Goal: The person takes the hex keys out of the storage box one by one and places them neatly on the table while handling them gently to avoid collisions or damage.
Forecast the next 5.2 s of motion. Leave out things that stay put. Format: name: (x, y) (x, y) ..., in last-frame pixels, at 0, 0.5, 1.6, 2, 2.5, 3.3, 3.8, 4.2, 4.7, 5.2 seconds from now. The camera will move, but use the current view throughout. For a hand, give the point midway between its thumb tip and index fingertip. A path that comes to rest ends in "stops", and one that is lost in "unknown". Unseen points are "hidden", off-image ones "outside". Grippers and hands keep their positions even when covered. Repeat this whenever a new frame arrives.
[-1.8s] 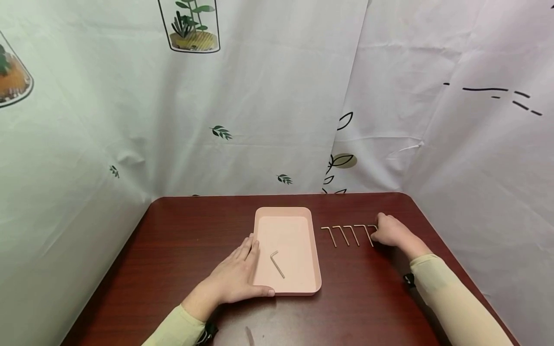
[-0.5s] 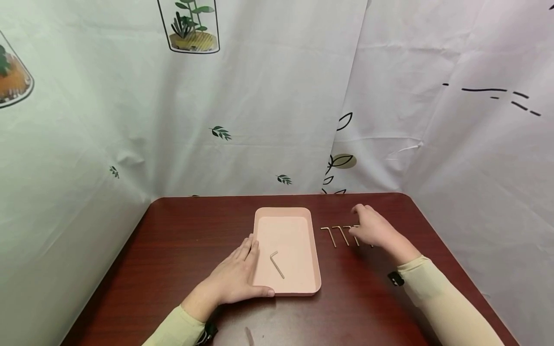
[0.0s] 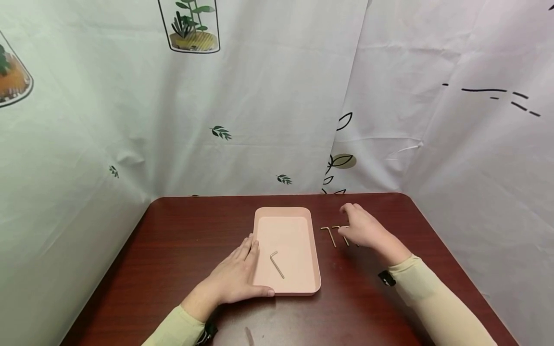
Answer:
right hand: (341, 222) (328, 225) (302, 231) (293, 237) (285, 246) (276, 258) (276, 266) (275, 268) stops

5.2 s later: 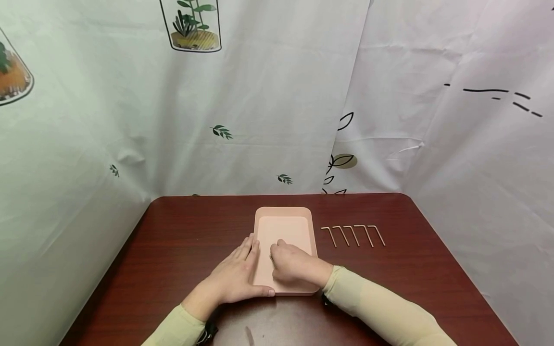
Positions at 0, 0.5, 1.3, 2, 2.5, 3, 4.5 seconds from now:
silver hex key: hidden hidden hidden (275, 256) (279, 251) (291, 246) (339, 231)
right hand: (273, 270) (272, 269) (272, 270) (278, 267) (281, 263) (291, 255) (339, 239)

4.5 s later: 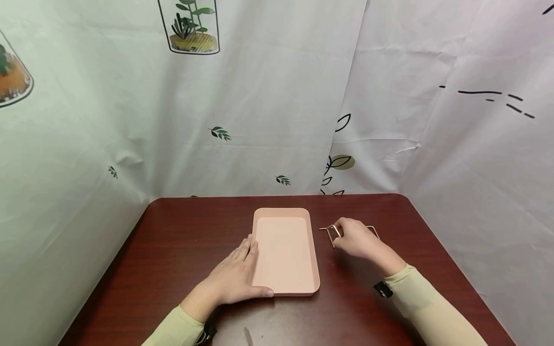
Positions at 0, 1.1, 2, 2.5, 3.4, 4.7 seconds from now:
silver hex key: (336, 231) (356, 226) (372, 225) (376, 226) (385, 227) (384, 229)
right hand: (336, 239) (356, 233) (374, 234) (380, 236) (388, 238) (390, 239)

